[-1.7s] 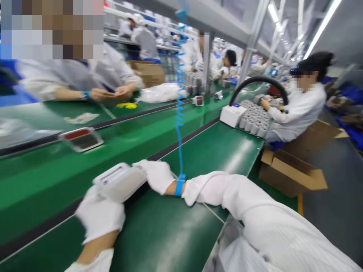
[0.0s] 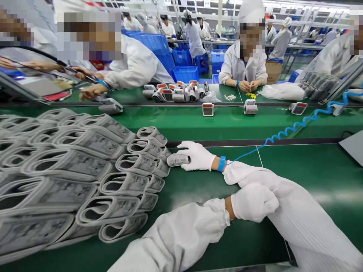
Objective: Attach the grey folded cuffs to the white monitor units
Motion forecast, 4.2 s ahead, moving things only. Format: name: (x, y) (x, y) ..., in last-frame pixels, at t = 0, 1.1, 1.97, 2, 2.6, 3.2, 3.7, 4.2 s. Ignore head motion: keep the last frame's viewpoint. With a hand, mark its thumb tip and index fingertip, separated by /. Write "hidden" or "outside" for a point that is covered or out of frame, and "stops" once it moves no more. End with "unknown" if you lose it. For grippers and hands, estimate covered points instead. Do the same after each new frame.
grey folded cuff: (179, 159) (236, 153) (236, 151) (236, 152) (241, 147) (236, 152) (232, 153) (228, 154)
left hand: (270, 199)/(271, 199) (234, 159)/(226, 145) (231, 154)/(227, 145) (231, 153)/(227, 145) (234, 156)/(225, 142) (226, 152)/(230, 145) (226, 151)/(229, 147) (219, 149)/(224, 148)
right hand: (183, 167)/(177, 157) (236, 158)/(239, 141) (237, 157)/(235, 145) (237, 156)/(235, 146) (240, 154)/(245, 149) (237, 156)/(236, 150) (234, 160)/(234, 152) (231, 169)/(227, 153)

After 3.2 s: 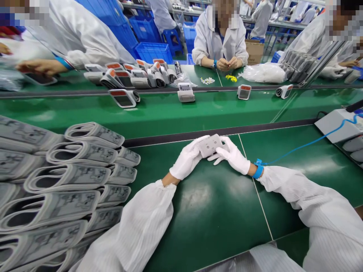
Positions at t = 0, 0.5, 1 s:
grey folded cuff: (210, 146) (207, 148) (202, 149)
left hand: (202, 146)/(208, 136) (203, 145)/(207, 140) (195, 143)/(201, 141)
right hand: (215, 150)/(214, 142) (213, 154)/(212, 145) (211, 164)/(205, 146)

